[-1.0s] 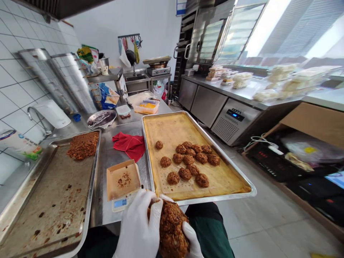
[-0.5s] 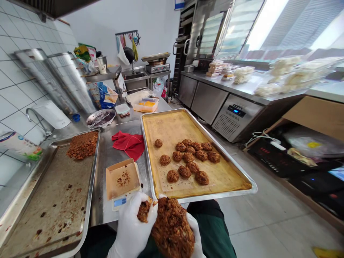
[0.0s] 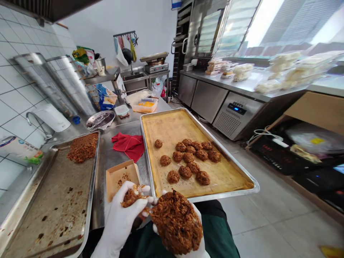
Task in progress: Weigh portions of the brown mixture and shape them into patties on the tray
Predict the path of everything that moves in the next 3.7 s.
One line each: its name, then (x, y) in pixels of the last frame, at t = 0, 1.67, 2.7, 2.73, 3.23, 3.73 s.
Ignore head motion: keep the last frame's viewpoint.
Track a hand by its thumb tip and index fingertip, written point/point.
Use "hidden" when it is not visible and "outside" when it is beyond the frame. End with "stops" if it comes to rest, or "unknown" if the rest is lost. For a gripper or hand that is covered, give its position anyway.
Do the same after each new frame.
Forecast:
large lump of brown mixture: (177, 222) (188, 213) (190, 217) (189, 217) (182, 216) (186, 217)
small brown patty: (132, 198) (126, 185) stops
left hand: (146, 196)/(140, 191) (104, 184)/(110, 178) (124, 183)/(127, 184) (123, 183)/(127, 184) (144, 190)/(145, 186) (163, 212)/(172, 208)
right hand: (187, 199)/(174, 197) (196, 200)/(183, 192) (200, 203)/(186, 196) (200, 202)/(186, 197) (194, 198)/(178, 194) (189, 200)/(186, 199)

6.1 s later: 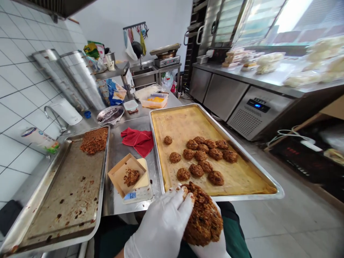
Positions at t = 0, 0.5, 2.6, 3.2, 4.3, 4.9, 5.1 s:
large lump of brown mixture: (201, 215) hidden hidden (213, 213) hidden (191, 216) (186, 209)
small brown patty: (131, 177) (131, 177) (132, 178) (144, 174) (181, 138) stops
left hand: (182, 210)/(193, 196) (150, 188)/(161, 180) (138, 168)/(139, 170) (148, 161)/(151, 164) (135, 189)/(141, 184) (180, 210)/(171, 187) (179, 207)/(170, 185)

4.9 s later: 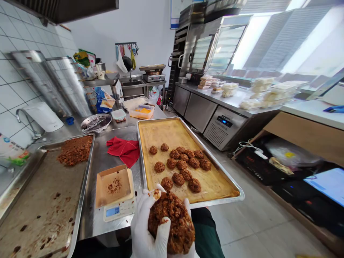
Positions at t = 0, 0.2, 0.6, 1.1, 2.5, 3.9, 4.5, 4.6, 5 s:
large lump of brown mixture: (172, 221) (168, 215) (168, 223) (168, 220) (169, 214) (179, 206) (179, 204) (177, 205) (176, 205)
small brown patty: hidden hidden hidden hidden (135, 202) (117, 175) (108, 184) stops
left hand: (162, 218)/(155, 195) (161, 215)/(154, 193) (158, 207)/(157, 217) (149, 207)/(150, 187) (145, 206)/(144, 197) (122, 176)/(123, 176) (93, 183)/(95, 177) (93, 185)/(95, 178) (96, 181)/(100, 180)
right hand: (184, 196)/(165, 191) (178, 197)/(164, 190) (173, 202)/(164, 197) (184, 204)/(170, 190) (184, 197)/(168, 189) (196, 192)/(182, 185) (193, 197)/(187, 187) (190, 197)/(184, 187) (188, 200)/(185, 189)

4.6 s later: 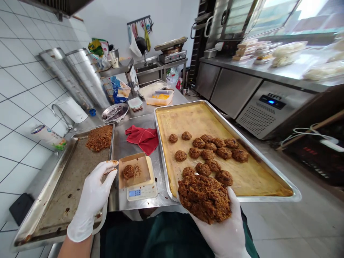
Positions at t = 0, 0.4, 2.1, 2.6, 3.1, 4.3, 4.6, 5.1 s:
large lump of brown mixture: (205, 199) (203, 199) hidden hidden (203, 204) (205, 210) (208, 208) (205, 207)
left hand: (116, 171)/(117, 165) (118, 168)/(122, 167) (180, 188)/(185, 190) (155, 174)/(166, 167) (180, 199)/(187, 191) (152, 176)/(152, 165) (127, 171)/(129, 172) (117, 165)/(122, 164)

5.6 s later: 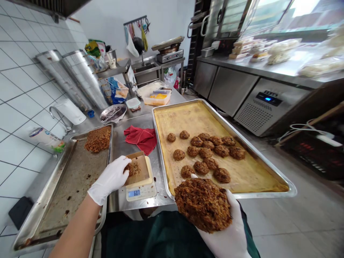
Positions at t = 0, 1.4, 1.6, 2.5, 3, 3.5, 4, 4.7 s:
large lump of brown mixture: (203, 204) (220, 211) (233, 213) (235, 207) (201, 212) (194, 209) (197, 217) (208, 210)
small brown patty: (128, 169) (149, 180) (160, 166) (176, 147) stops
small brown patty: hidden hidden hidden hidden hidden hidden (166, 196) (140, 172)
left hand: (126, 169)/(132, 163) (163, 162)/(162, 171) (171, 158)/(172, 159) (219, 196)/(213, 177) (189, 196)/(191, 199) (171, 192)/(177, 179) (179, 187)/(173, 197) (135, 176)/(135, 171)
right hand: (223, 190)/(209, 181) (245, 195)/(221, 183) (259, 197)/(234, 184) (269, 201)/(229, 175) (205, 189)/(189, 180) (212, 195)/(194, 184) (214, 204)/(193, 193) (224, 193)/(205, 186)

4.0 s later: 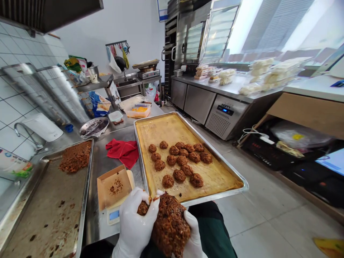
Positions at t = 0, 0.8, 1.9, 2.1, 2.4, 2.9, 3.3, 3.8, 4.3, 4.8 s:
large lump of brown mixture: (171, 225) (181, 216) hidden hidden (185, 208) (184, 208) (185, 209) (178, 209) (181, 210) (182, 204)
small brown patty: (143, 209) (120, 187) (120, 187) (120, 187) (120, 187) (120, 187) (120, 187) (120, 187) (120, 187) (120, 184)
left hand: (155, 197)/(149, 209) (115, 193)/(115, 188) (166, 225)/(167, 210) (152, 213)/(154, 210) (118, 188)/(122, 184) (122, 190)/(125, 191) (118, 189)/(122, 186) (160, 204)/(163, 206) (155, 211)/(167, 203) (123, 187)/(126, 183)
right hand: (184, 208)/(167, 201) (193, 196)/(179, 192) unknown

